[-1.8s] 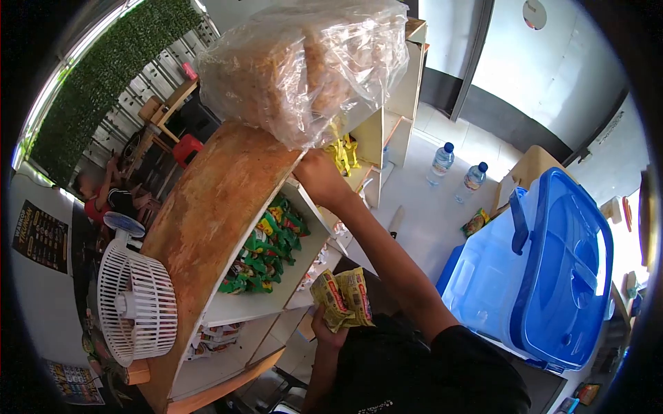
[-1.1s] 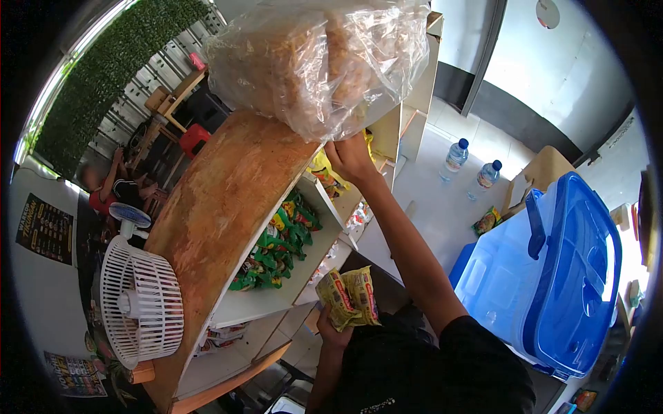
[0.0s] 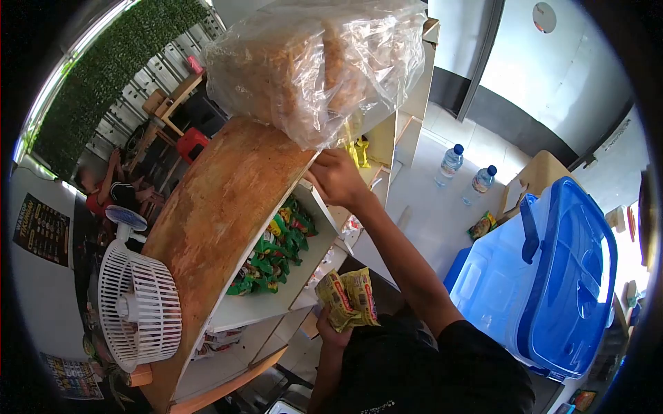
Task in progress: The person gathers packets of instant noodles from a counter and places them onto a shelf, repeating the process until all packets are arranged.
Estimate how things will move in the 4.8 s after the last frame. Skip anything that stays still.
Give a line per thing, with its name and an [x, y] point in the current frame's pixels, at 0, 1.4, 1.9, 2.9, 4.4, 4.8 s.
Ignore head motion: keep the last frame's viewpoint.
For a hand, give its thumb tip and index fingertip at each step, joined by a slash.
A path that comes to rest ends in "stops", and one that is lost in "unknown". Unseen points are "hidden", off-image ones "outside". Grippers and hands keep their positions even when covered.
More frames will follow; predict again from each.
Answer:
small bunch of yellow noodle packets: [347, 299] [383, 259] [377, 152] hidden hidden hidden
left hand: [326, 304]/[336, 290] [389, 277]/[365, 246] [380, 165]/[336, 146] [346, 114]/[331, 105] [467, 369]/[462, 362] [509, 384]/[506, 380]
right hand: [305, 170]/[308, 166] [405, 252]/[411, 235] [393, 184]/[414, 154] [328, 156]/[340, 114] [489, 403]/[485, 398] [517, 411]/[511, 406]

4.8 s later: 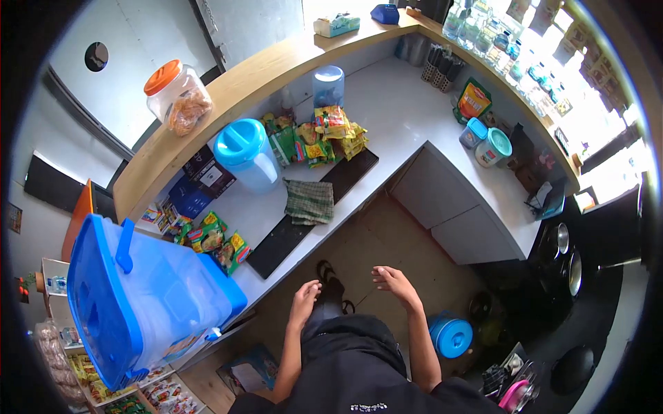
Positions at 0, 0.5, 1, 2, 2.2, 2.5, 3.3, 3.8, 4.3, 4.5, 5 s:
yellow and red noodle packets: [331, 122] [331, 122] [336, 119] [347, 123] [351, 127] [346, 139] [304, 350] [274, 388] [222, 409] [193, 408] [152, 407]
stack of yellow noodle packets: [352, 138] [352, 138] [352, 138] [351, 134] [351, 134] [351, 132] [286, 319] [259, 361] [208, 381] [181, 378] [140, 376]
left hand: [315, 285]/[318, 281] [303, 150]/[307, 148] [333, 113]/[318, 116] [348, 113]/[347, 122] [350, 120]/[347, 126] [337, 138]/[341, 144] [309, 362]/[304, 345] [278, 397]/[275, 385] outside/[225, 408] outside/[197, 406] outside/[149, 408]
right hand: [380, 269]/[374, 270] [391, 188]/[379, 197] [360, 114]/[357, 126] [356, 112]/[355, 128] [359, 115]/[358, 125] [359, 130]/[354, 128] [293, 329]/[275, 320] [255, 379]/[250, 368] [199, 398]/[189, 385] [174, 395]/[162, 379] [137, 397]/[127, 370]

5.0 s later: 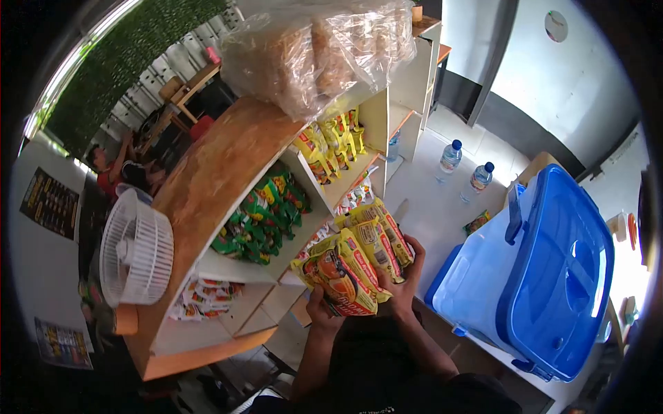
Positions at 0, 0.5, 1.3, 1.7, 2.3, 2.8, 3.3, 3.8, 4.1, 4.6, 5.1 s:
yellow and red noodle packets: [340, 273] [330, 272] [318, 276] [328, 298] [329, 296] [316, 261] [314, 253] hidden hidden hidden hidden
stack of yellow noodle packets: [379, 238] [349, 159] [316, 143] [308, 142] [312, 141] [316, 139] [316, 139] [316, 139] [316, 139] [316, 139] hidden
left hand: [312, 288]/[327, 261] [299, 279]/[321, 259] [311, 299]/[301, 272] [309, 302]/[316, 289] [310, 298]/[317, 288] [297, 261]/[299, 255] [284, 261]/[290, 248] [293, 239]/[297, 234] [294, 236]/[297, 232] [296, 243]/[297, 240] [370, 296]/[377, 289]
right hand: [375, 268]/[408, 236] [389, 149]/[382, 144] [310, 162]/[328, 122] [299, 156]/[307, 119] [296, 159]/[291, 133] [370, 235]/[368, 237] [310, 254]/[318, 234] [307, 234]/[321, 220] [308, 245]/[309, 226] [335, 257]/[336, 244] [407, 327]/[413, 318]

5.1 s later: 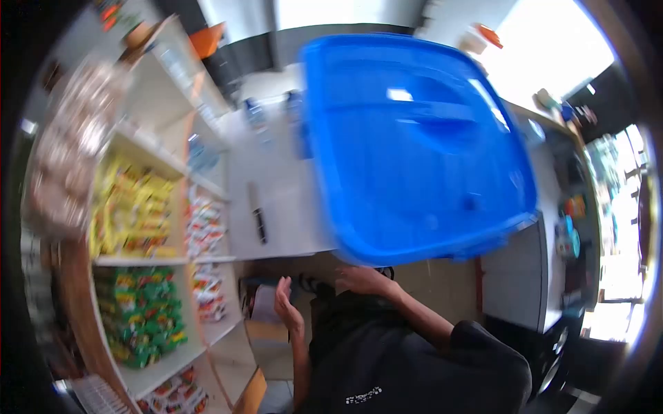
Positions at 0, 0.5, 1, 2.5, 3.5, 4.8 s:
bunch of green noodle packets: hidden [508, 160] [508, 160] [506, 165] [451, 195] [394, 316]
left hand: [279, 291]/[283, 278] [437, 264]/[432, 259] [459, 233]/[454, 232] [507, 158]/[492, 163] [459, 202]/[442, 208] [404, 339]/[381, 340]
right hand: [339, 282]/[338, 270] [461, 266]/[459, 263] [483, 238]/[478, 236] [516, 159]/[508, 159] [464, 191]/[460, 176] [425, 333]/[405, 307]

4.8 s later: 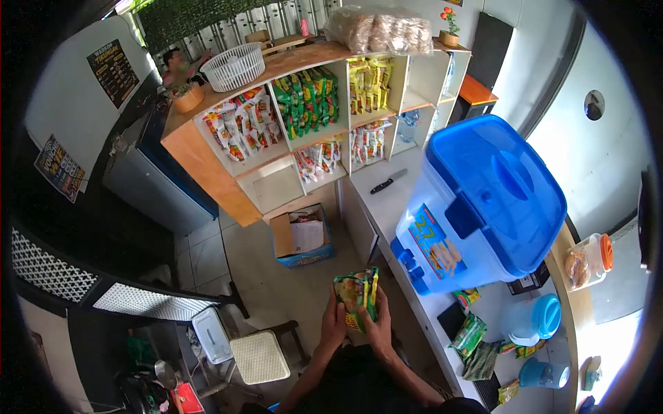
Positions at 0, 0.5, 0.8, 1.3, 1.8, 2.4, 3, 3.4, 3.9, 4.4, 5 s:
bunch of green noodle packets: [356, 297] [341, 208] [338, 192] [322, 159] [319, 97] [324, 97] [313, 99] [315, 98] hidden hidden hidden
left hand: [342, 303]/[334, 286] [321, 205]/[330, 202] [318, 186]/[332, 187] [309, 143]/[322, 147] [302, 84]/[305, 83] [311, 78]/[307, 70] [316, 80]/[307, 71] [343, 199]/[343, 193] [329, 254]/[327, 250] [370, 296]/[370, 293] [459, 333]/[455, 326]
right hand: [360, 308]/[376, 288] [344, 212]/[357, 188] [348, 187]/[354, 168] [328, 166]/[334, 131] [323, 86]/[315, 67] [315, 93]/[313, 75] [321, 94]/[320, 75] [340, 218]/[339, 218] [336, 269]/[339, 262] [416, 312]/[417, 309] [480, 336]/[476, 341]

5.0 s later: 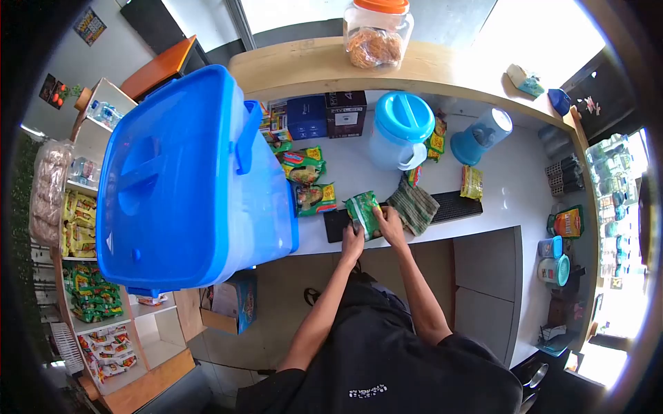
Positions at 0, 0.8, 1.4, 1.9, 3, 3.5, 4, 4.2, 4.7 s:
green noodle packet with white seam: [364, 214] [293, 306] [157, 332] [80, 316] [85, 312] [82, 316] hidden hidden hidden
left hand: [361, 224]/[354, 221] [287, 313]/[281, 309] [163, 337]/[161, 331] [86, 326]/[84, 324] [153, 357]/[153, 350] [150, 351]/[154, 342] [212, 314]/[213, 306] [248, 302]/[251, 299] [323, 228]/[326, 227]
right hand: [375, 208]/[382, 209] [294, 297]/[305, 283] [173, 341]/[150, 316] [89, 308]/[82, 289] [93, 315]/[78, 303] [91, 316]/[77, 311] [214, 312]/[214, 303] [276, 275]/[280, 272] [373, 214]/[374, 213]

